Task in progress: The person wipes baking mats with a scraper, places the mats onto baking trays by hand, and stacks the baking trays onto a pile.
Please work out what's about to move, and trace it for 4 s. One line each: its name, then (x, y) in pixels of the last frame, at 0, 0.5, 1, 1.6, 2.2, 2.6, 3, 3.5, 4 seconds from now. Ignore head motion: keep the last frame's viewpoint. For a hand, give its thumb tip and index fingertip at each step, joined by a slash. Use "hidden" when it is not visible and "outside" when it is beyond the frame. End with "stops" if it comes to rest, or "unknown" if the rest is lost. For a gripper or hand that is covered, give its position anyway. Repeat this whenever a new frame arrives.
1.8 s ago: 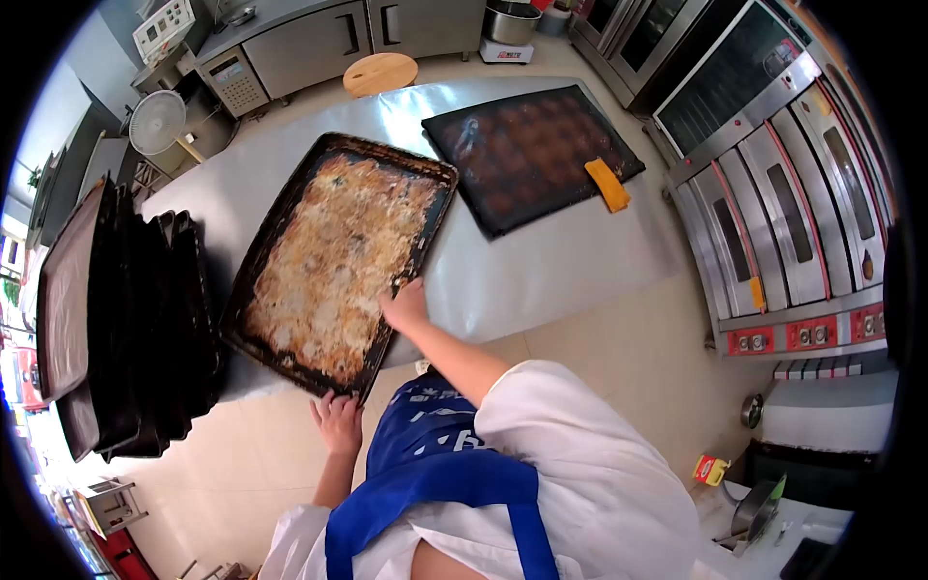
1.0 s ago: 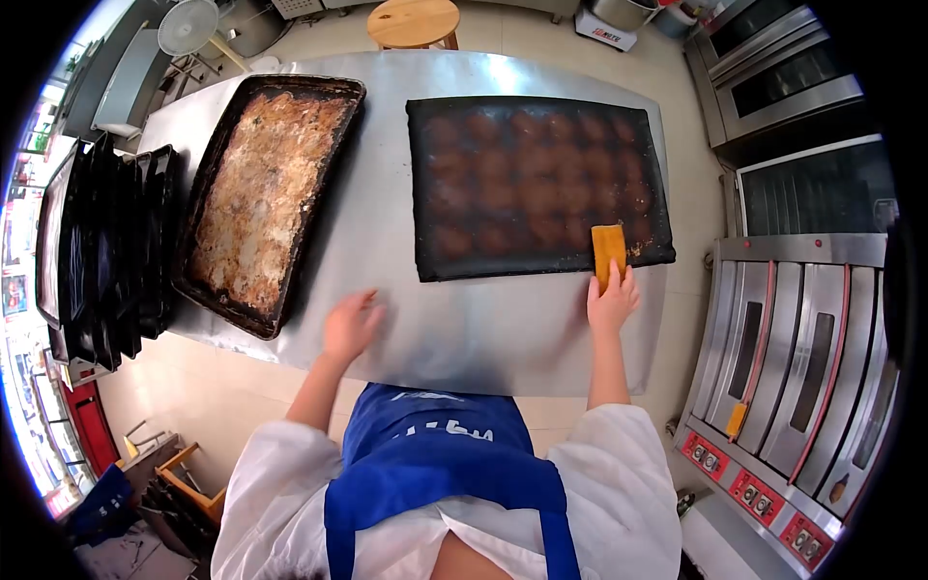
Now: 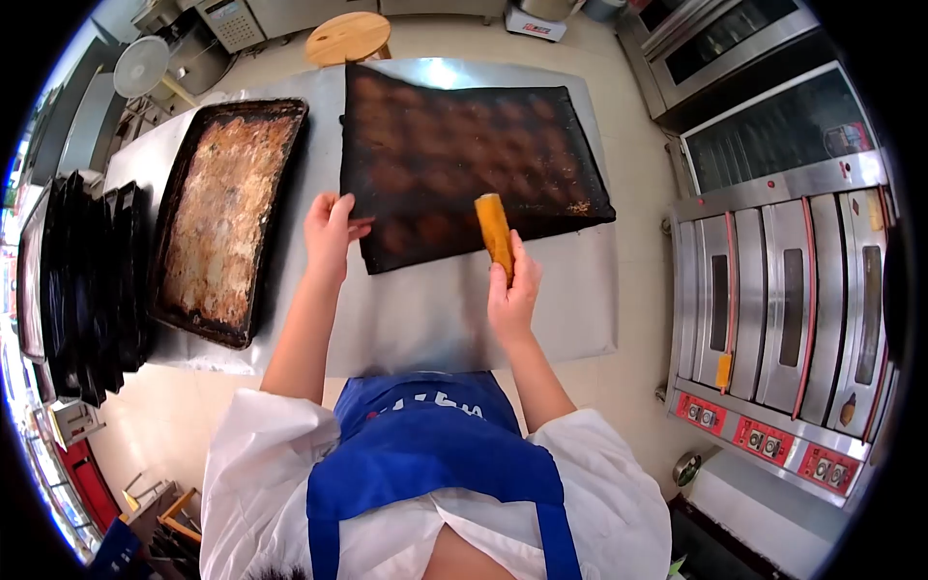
folded yellow wiping cloth (scraper): (494, 232) (323, 302) (488, 198) (343, 158) (298, 287) (355, 205) (419, 174) (437, 172) (415, 235)
black and brown baking mat: (467, 157) (442, 209) (438, 213) (440, 231) (448, 226) (440, 216) (435, 215) (434, 212) (430, 208)
left hand: (351, 198)/(351, 207) (331, 323)/(338, 331) (331, 327)/(339, 333) (324, 339)/(329, 351) (324, 333)/(330, 346) stops
right hand: (492, 267)/(508, 236) (344, 325)/(329, 305) (474, 222)/(483, 199) (352, 186)/(351, 179) (322, 284)/(319, 277) (368, 236)/(368, 218) (413, 205)/(419, 194) (438, 186)/(441, 175) (435, 218)/(441, 207)

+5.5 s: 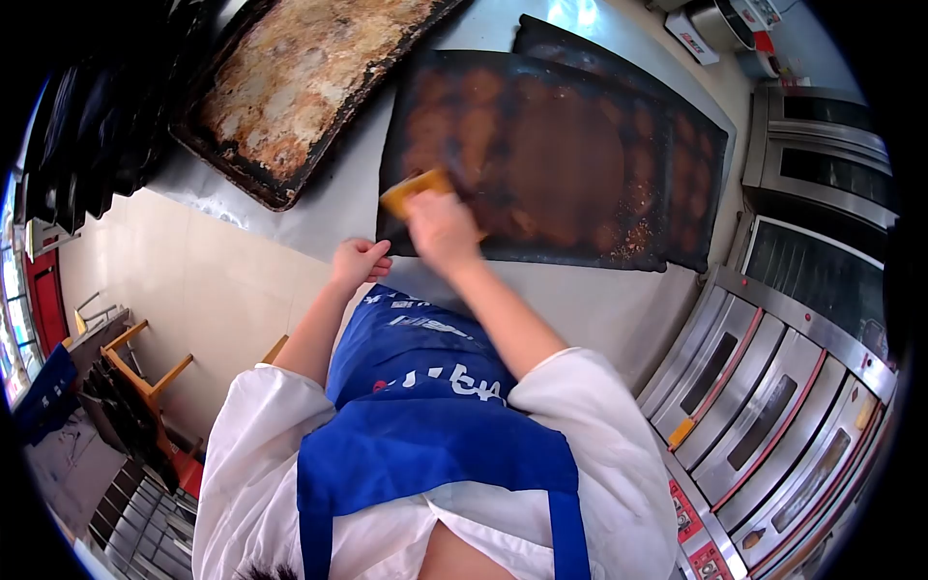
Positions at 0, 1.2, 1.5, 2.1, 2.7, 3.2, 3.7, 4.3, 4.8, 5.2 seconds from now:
folded yellow wiping cloth (scraper): (415, 193) (431, 222) (647, 198) (672, 211) (596, 107) (466, 50) (458, 52) (474, 68) (502, 99) (466, 149)
black and brown baking mat: (525, 159) (532, 164) (519, 171) (512, 176) (499, 179) (491, 186) (476, 189) (450, 194) (506, 199) (503, 206)
left hand: (387, 242)/(386, 256) (384, 242)/(382, 256) (365, 248)/(362, 263) (357, 257)/(350, 275) (368, 282)/(367, 301) (369, 283)/(367, 301) (366, 277)/(361, 289) (349, 259)/(345, 269) (359, 217)/(342, 230) (355, 226)/(338, 239)
right hand: (426, 213)/(424, 197) (456, 242)/(451, 218) (635, 214)/(644, 199) (655, 228)/(663, 213) (587, 120)/(589, 109) (465, 67)/(465, 59) (464, 67)/(463, 59) (481, 89)/(476, 75) (518, 120)/(521, 108) (502, 157)/(503, 148)

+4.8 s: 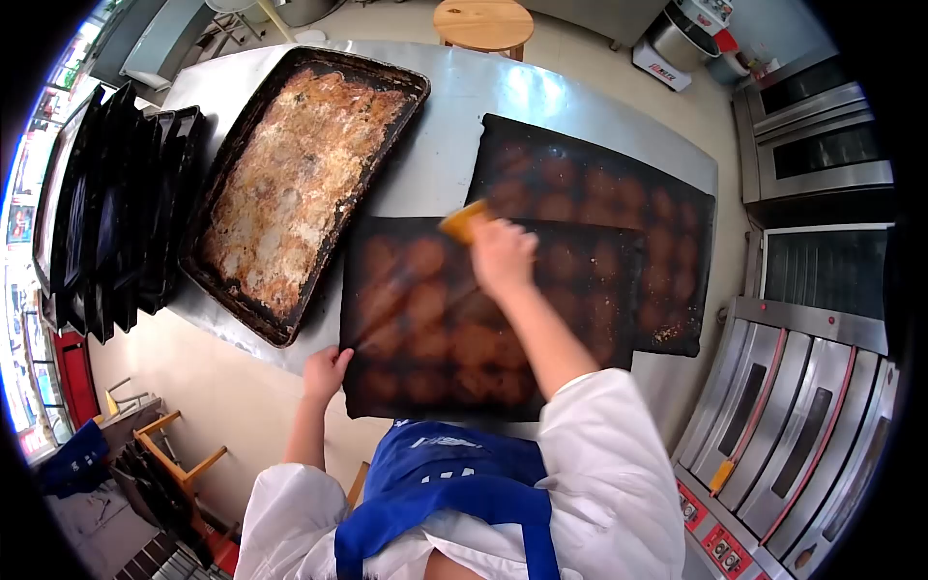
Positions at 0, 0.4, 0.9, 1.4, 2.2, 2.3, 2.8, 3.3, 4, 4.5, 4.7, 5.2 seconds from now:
folded yellow wiping cloth (scraper): (465, 222) (432, 284) (562, 218) (602, 201) (453, 323) (500, 298) (406, 363) (400, 326) (618, 207) stops
black and brown baking mat: (490, 316) (491, 321) (475, 324) (472, 325) (439, 310) (427, 317) (449, 308) (419, 308) (413, 309) (249, 439) (178, 419) (162, 209)
left hand: (354, 351)/(342, 363) (352, 359)/(339, 371) (348, 366)/(334, 382) (343, 381)/(337, 397) (294, 359)/(290, 383) (290, 363)/(286, 387) (318, 352)/(314, 373) (306, 372)/(303, 393) (333, 420)/(338, 422) (219, 466)/(233, 459) (166, 465)/(177, 454) (180, 401)/(188, 406)
right hand: (483, 241)/(484, 228) (470, 286)/(470, 277) (580, 251)/(585, 237) (611, 232)/(616, 219) (492, 328)/(491, 316) (527, 315)/(527, 301) (441, 368)/(433, 357) (438, 332)/(434, 323) (582, 298)/(593, 303) (286, 106)/(294, 130) (152, 47)/(166, 66) outside

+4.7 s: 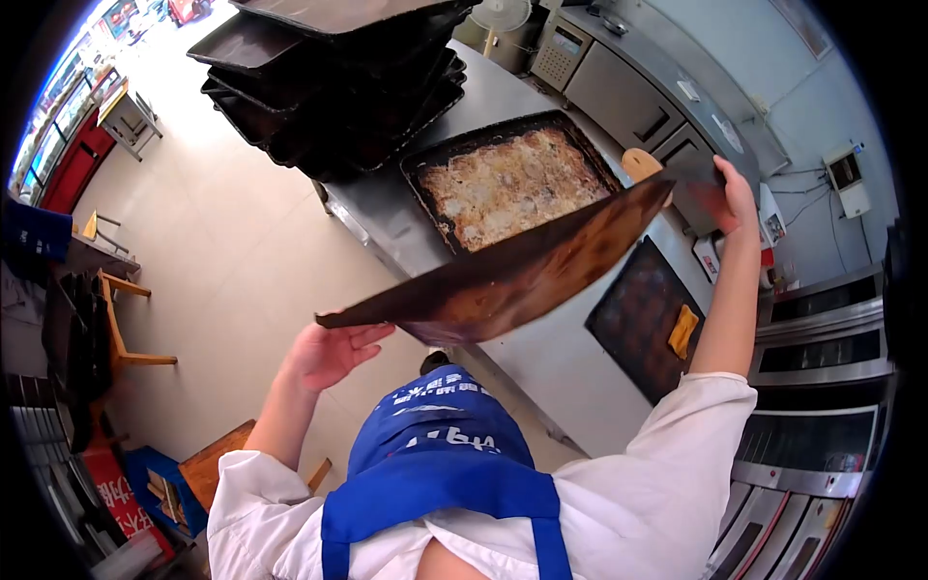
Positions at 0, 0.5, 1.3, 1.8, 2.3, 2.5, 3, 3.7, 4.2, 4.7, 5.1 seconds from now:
black and brown baking mat: (522, 275) (573, 152) (520, 196) (519, 215) (509, 213) (511, 206) (511, 208) (515, 207) (515, 206) (514, 204) (511, 216)
black baking tray with whitish crust: (508, 186) (508, 186) (508, 186) (517, 218) (506, 223) (505, 224) (505, 224) (505, 224) (505, 224) (506, 219) (506, 227)
left hand: (339, 314)/(374, 312) (446, 267)/(449, 277) (480, 276)/(478, 268) (441, 280)/(440, 284) (438, 286)/(435, 289) (439, 277)/(436, 258) (443, 286)/(437, 250) (442, 289)/(437, 251) (444, 286)/(438, 251) (450, 279)/(444, 244) (436, 294)/(416, 292)
right hand: (717, 158)/(703, 159) (699, 126)/(693, 127) (617, 201)/(621, 202) (626, 234)/(626, 234) (603, 220)/(605, 211) (495, 196)/(493, 177) (539, 162)/(553, 148) (549, 158)/(567, 150) (493, 181)/(497, 159) (610, 203)/(621, 194) (619, 225)/(627, 227)

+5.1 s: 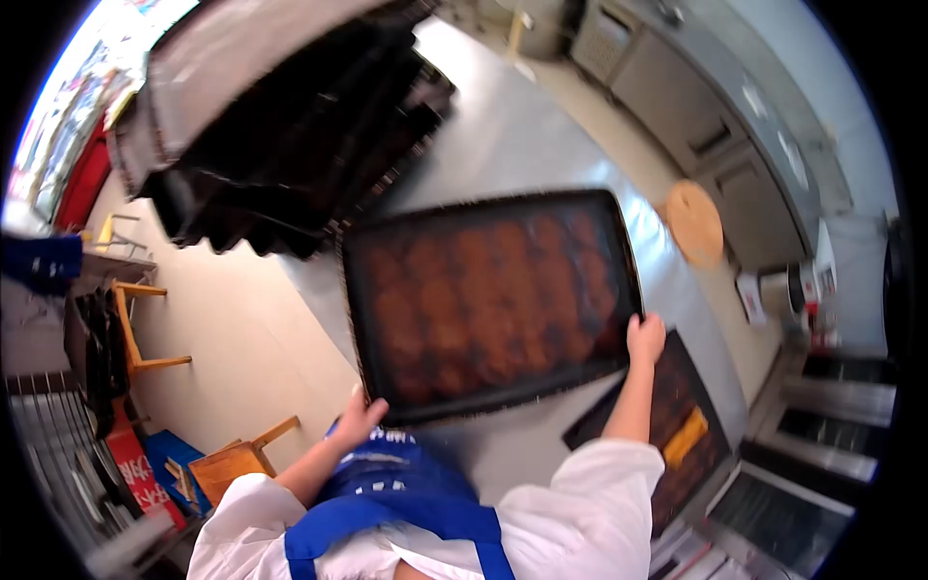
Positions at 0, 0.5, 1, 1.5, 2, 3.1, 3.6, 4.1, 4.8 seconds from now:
folded yellow wiping cloth (scraper): (686, 436) (686, 436) (686, 436) (686, 436) (686, 436) (686, 436) (692, 429) (672, 457) (604, 508)
black and brown baking mat: (490, 304) (480, 312) (505, 326) (541, 366) (40, 275) hidden hidden hidden hidden
black and brown baking mat: (670, 420) (670, 420) (670, 420) (670, 420) (670, 420) (670, 420) (670, 420) (677, 465) (664, 470)
black baking tray with whitish crust: (490, 304) (485, 307) (512, 317) (555, 355) (97, 204) hidden hidden hidden hidden
black baking tray with golden stains: hidden hidden hidden (291, 366) (291, 366) (507, 355) (520, 285) (511, 275) (511, 275)
left hand: (383, 403)/(370, 388) (374, 401)/(345, 369) (370, 448)/(338, 389) (318, 503)/(334, 426) (71, 353)/(75, 315) (457, 449)/(475, 420) (524, 375)/(539, 351) (583, 440)/(583, 426) (570, 454)/(561, 447)
right hand: (637, 317)/(648, 318) (643, 331)/(658, 334) (684, 352)/(688, 361) (734, 443)/(729, 439) unknown

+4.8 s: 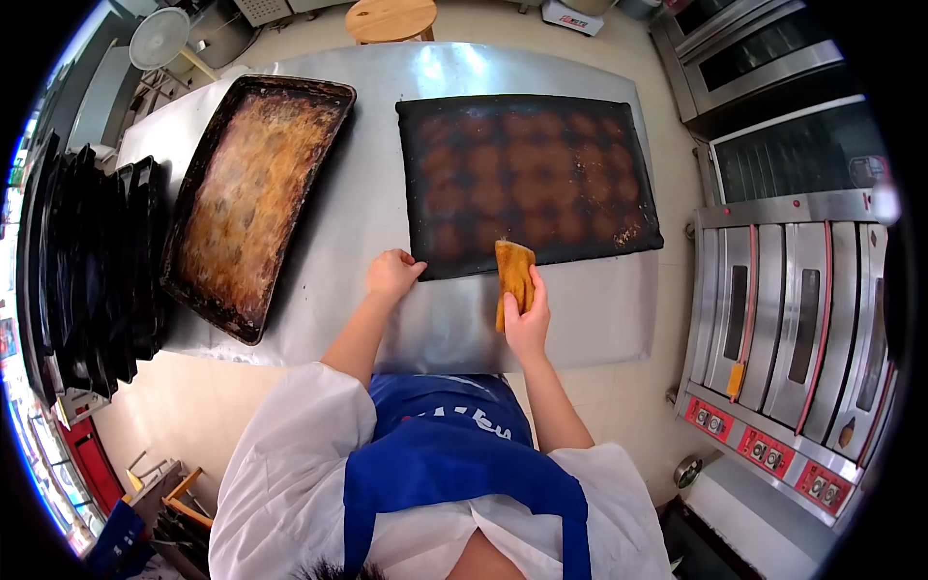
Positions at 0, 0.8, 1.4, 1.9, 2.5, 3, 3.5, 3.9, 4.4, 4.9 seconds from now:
folded yellow wiping cloth (scraper): (513, 278) (472, 258) (537, 211) (344, 237) (362, 139) (425, 137) (456, 161) (406, 249) (580, 133) (418, 266)
black and brown baking mat: (525, 184) (480, 197) (475, 216) (469, 222) (469, 230) (455, 247) (455, 256) (459, 254) (452, 255) (460, 252)
left hand: (420, 264)/(410, 266) (371, 302)/(375, 303) (370, 331)/(375, 336) (374, 335)/(374, 350) (369, 336)/(371, 354) (341, 353)/(345, 367) (344, 347)/(336, 369) (343, 346)/(337, 367) (342, 347)/(337, 368) (331, 283)/(330, 288)
right hand: (511, 293)/(533, 267) (478, 291)/(486, 261) (531, 231)/(538, 213) (371, 234)/(367, 230) (377, 152)/(370, 140) (439, 155)/(440, 139) (472, 185)/(475, 172) (441, 244)/(442, 237) (576, 160)/(583, 145) (434, 291)/(428, 266)

